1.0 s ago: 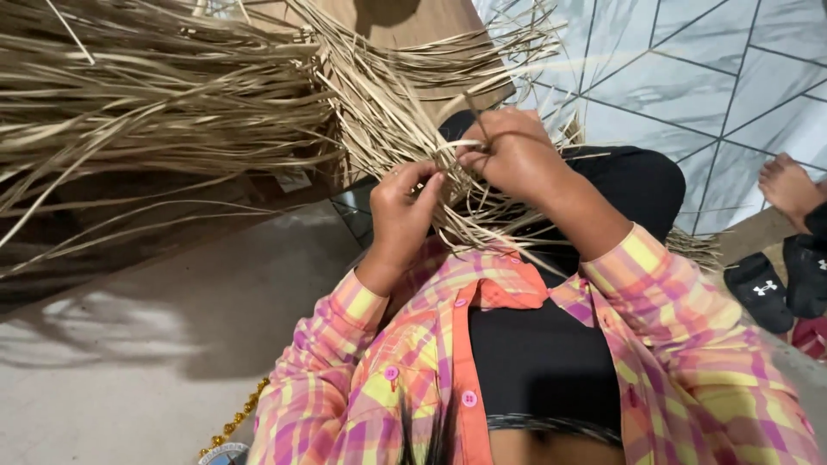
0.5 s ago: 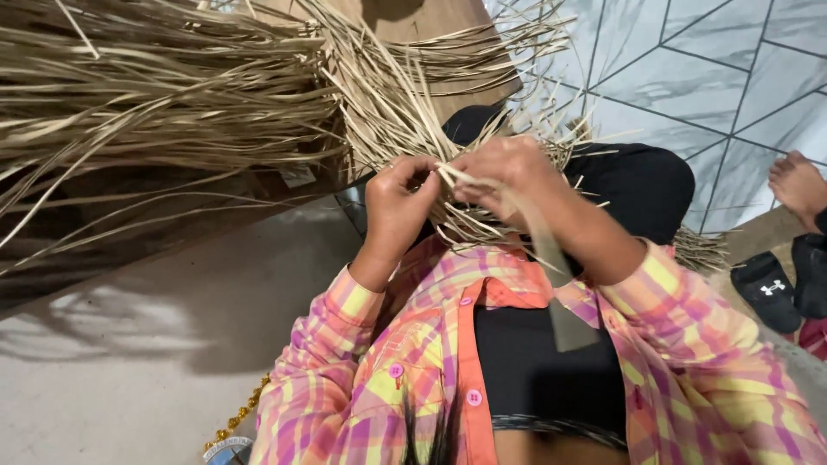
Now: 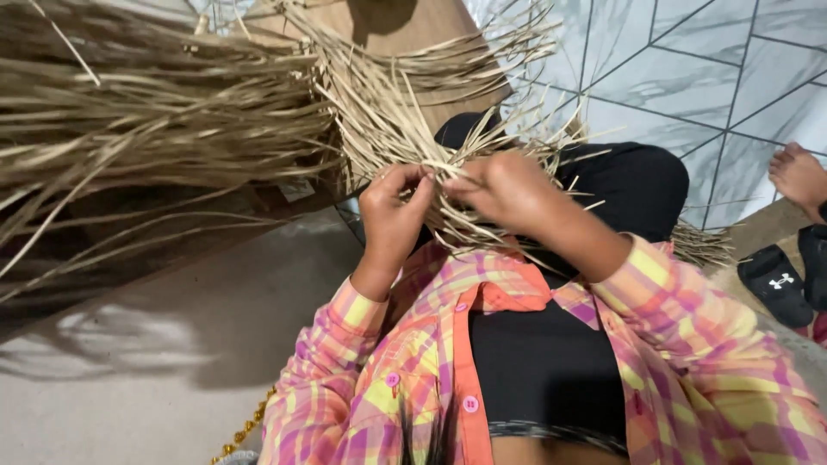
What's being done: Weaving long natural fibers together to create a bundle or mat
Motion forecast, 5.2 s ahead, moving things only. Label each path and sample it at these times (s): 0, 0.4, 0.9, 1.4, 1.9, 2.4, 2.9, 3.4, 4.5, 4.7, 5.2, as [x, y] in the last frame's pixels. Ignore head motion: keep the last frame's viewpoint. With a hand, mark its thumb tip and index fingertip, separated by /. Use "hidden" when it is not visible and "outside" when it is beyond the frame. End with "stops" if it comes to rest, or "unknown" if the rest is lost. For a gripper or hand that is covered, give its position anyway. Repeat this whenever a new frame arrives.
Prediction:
partly woven straw piece with loose fiber ends: [447, 196] [444, 196] [456, 195] [453, 196] [451, 202] [450, 196] [453, 200] [448, 194] [446, 203] [443, 206] [468, 203]
left hand: [431, 177]/[430, 176] [429, 180]/[429, 180] [443, 183]/[435, 187] [437, 176]/[439, 170] [431, 172]/[432, 168] [428, 174]/[430, 176] [433, 178]/[429, 179] [426, 165]/[422, 175] [438, 176]/[425, 183] [368, 116]/[351, 114] [474, 158]/[491, 136]
right hand: [451, 188]/[473, 199] [452, 190]/[454, 187] [458, 178]/[463, 174] [454, 166]/[454, 162] [448, 175]/[452, 178] [456, 185]/[463, 179] [453, 186]/[463, 177] [442, 174]/[478, 170] [448, 236]/[467, 223] [467, 233]/[474, 230] [508, 113]/[505, 124]

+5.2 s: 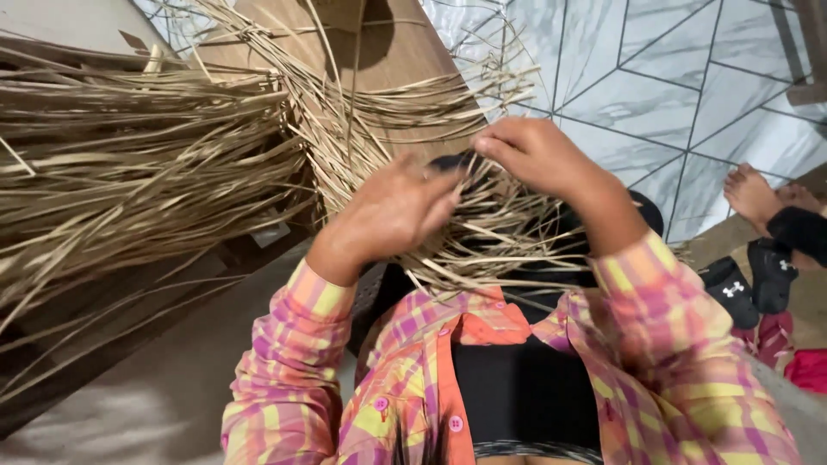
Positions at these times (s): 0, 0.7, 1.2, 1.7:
partly woven straw piece with loose fiber ends: [446, 235] [420, 249] stops
left hand: [448, 197]/[464, 173] [389, 162]/[373, 167] [360, 136]/[360, 139] [365, 115]/[375, 70]
right hand: [478, 150]/[477, 157] [500, 64]/[481, 60] [505, 71]/[503, 67] [490, 84]/[487, 82]

